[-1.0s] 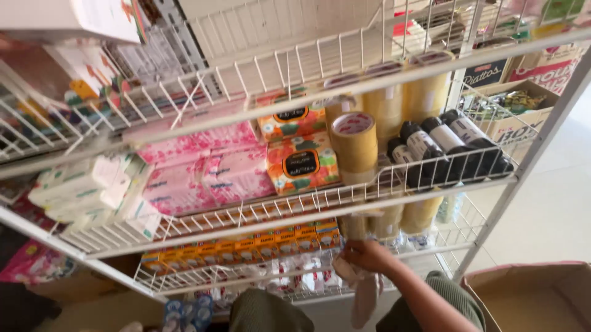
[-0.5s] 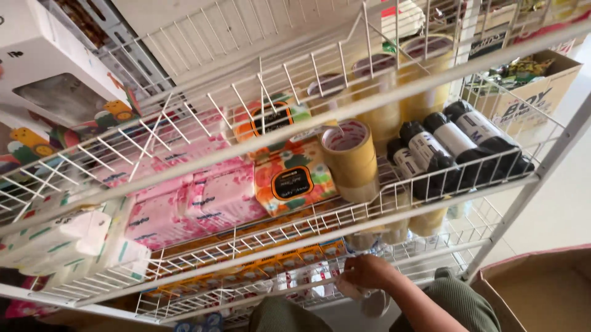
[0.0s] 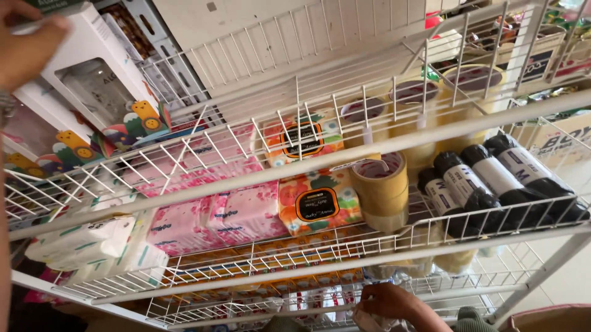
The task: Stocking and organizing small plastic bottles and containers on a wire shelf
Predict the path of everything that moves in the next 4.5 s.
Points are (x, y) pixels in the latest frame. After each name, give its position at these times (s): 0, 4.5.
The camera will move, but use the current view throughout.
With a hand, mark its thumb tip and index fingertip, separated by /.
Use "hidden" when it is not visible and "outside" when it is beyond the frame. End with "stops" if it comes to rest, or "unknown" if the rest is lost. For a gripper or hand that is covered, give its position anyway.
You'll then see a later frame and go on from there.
left hand: (73, 25)/(41, 19) outside/(82, 314)

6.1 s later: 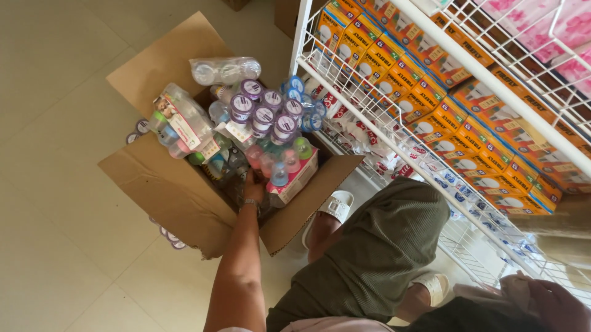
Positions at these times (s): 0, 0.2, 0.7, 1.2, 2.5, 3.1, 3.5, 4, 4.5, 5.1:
beige cleaning cloth: (513, 293) (515, 294) (516, 295) (524, 305) (517, 291) (571, 290) (524, 263) (502, 252) (526, 262) (514, 256)
three-pack of animal-print baby bottles: hidden hidden hidden (245, 169) (251, 174) (329, 192) (503, 231) (448, 258) (436, 254) (425, 240)
left hand: (266, 180)/(262, 168) (260, 174)/(258, 167) (192, 147)/(205, 146) (229, 166)/(237, 164) (242, 189)/(253, 180) (294, 245)/(309, 216) (422, 236)/(432, 218) (441, 249)/(446, 241) (414, 255)/(423, 246) (414, 223)/(418, 223)
right hand: (538, 290)/(529, 281) (538, 282)/(527, 271) (536, 296)/(529, 285) (538, 310)/(532, 289) (545, 283)/(555, 270) outside (504, 294)/(510, 250) (493, 267)/(512, 248) (526, 278)/(528, 261) (517, 265)/(500, 250)

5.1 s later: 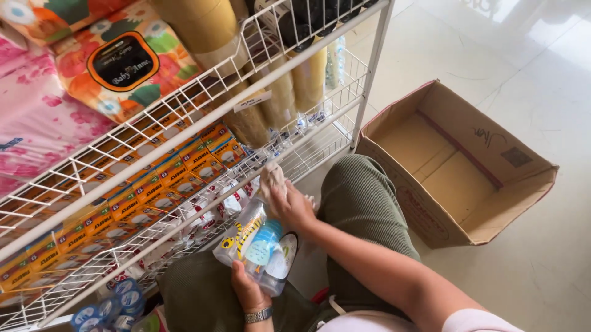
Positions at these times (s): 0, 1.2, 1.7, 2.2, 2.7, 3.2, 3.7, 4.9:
beige cleaning cloth: (273, 184) (291, 203) (299, 182) (253, 216) (247, 241) (267, 203) (264, 218) (285, 212)
three-pack of animal-print baby bottles: (260, 245) (258, 236) (284, 243) (272, 256) (284, 278) (276, 253) (248, 256) (239, 232)
left hand: (235, 263)/(246, 246) (242, 271)/(239, 244) (285, 253)/(273, 235) (279, 254)/(255, 238) (281, 249)/(256, 232) (274, 256)/(255, 233) (243, 257)/(234, 242) (224, 256)/(219, 240)
right hand: (275, 189)/(272, 188) (303, 190)/(286, 200) (310, 172)/(301, 184) (255, 241)/(249, 216) (245, 262)/(230, 248) (291, 181)/(283, 177) (251, 242)/(241, 218) (291, 200)/(281, 207)

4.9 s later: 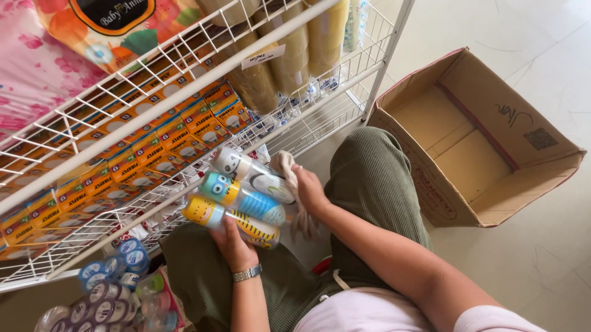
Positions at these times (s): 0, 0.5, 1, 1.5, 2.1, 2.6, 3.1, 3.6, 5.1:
beige cleaning cloth: (290, 180) (269, 159) (287, 179) (291, 171) (259, 219) (273, 186) (244, 186) (289, 153) (290, 150)
three-pack of animal-print baby bottles: (242, 198) (281, 220) (240, 205) (235, 199) (229, 226) (274, 238) (273, 228) (278, 209) (273, 203)
left hand: (227, 222)/(221, 206) (262, 221)/(249, 210) (212, 221)/(227, 213) (211, 213)/(212, 204) (203, 247)/(224, 202) (241, 229)/(254, 189) (233, 221)/(254, 199) (290, 217)/(261, 198) (274, 221)/(252, 203)
right hand: (296, 168)/(286, 175) (268, 166)/(266, 154) (291, 173)/(288, 190) (272, 186)/(278, 171) (270, 259)/(251, 229) (255, 207)/(247, 185) (269, 172)/(265, 173) (291, 151)/(291, 147) (297, 152)/(290, 151)

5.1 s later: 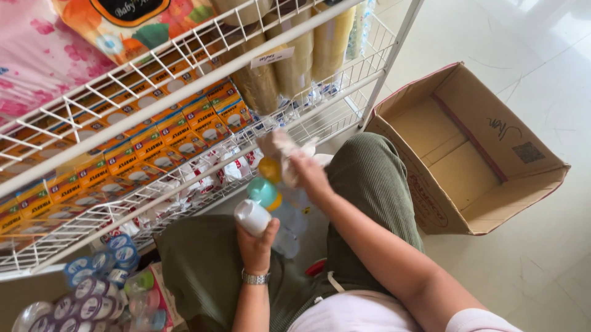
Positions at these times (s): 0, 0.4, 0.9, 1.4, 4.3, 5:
beige cleaning cloth: (291, 155) (259, 206) (276, 184) (289, 196) (241, 160) (243, 156)
three-pack of animal-print baby bottles: (273, 207) (226, 214) (247, 218) (293, 231) outside outside
left hand: (274, 224)/(252, 206) (223, 230)/(203, 225) (249, 251)/(221, 231) (301, 277)/(252, 225) unknown
right hand: (298, 157)/(291, 155) (252, 240)/(252, 223) (280, 178)/(265, 176) (286, 186)/(282, 200) (242, 152)/(236, 148) (240, 149)/(236, 140)

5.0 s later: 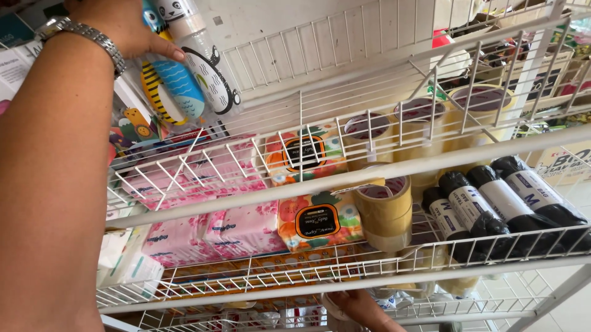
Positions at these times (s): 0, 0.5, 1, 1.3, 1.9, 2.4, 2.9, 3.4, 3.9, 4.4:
beige cleaning cloth: (336, 310) (342, 314) outside outside outside outside outside outside outside outside
left hand: (183, 58)/(144, 15) (169, 49)/(127, 19) (56, 319)/(51, 314) outside outside outside outside outside outside outside
right hand: (337, 303)/(337, 290) (336, 295)/(335, 287) (344, 299)/(356, 303) (351, 305)/(364, 306) (385, 331)/outside outside outside outside outside (407, 324)/(422, 319)

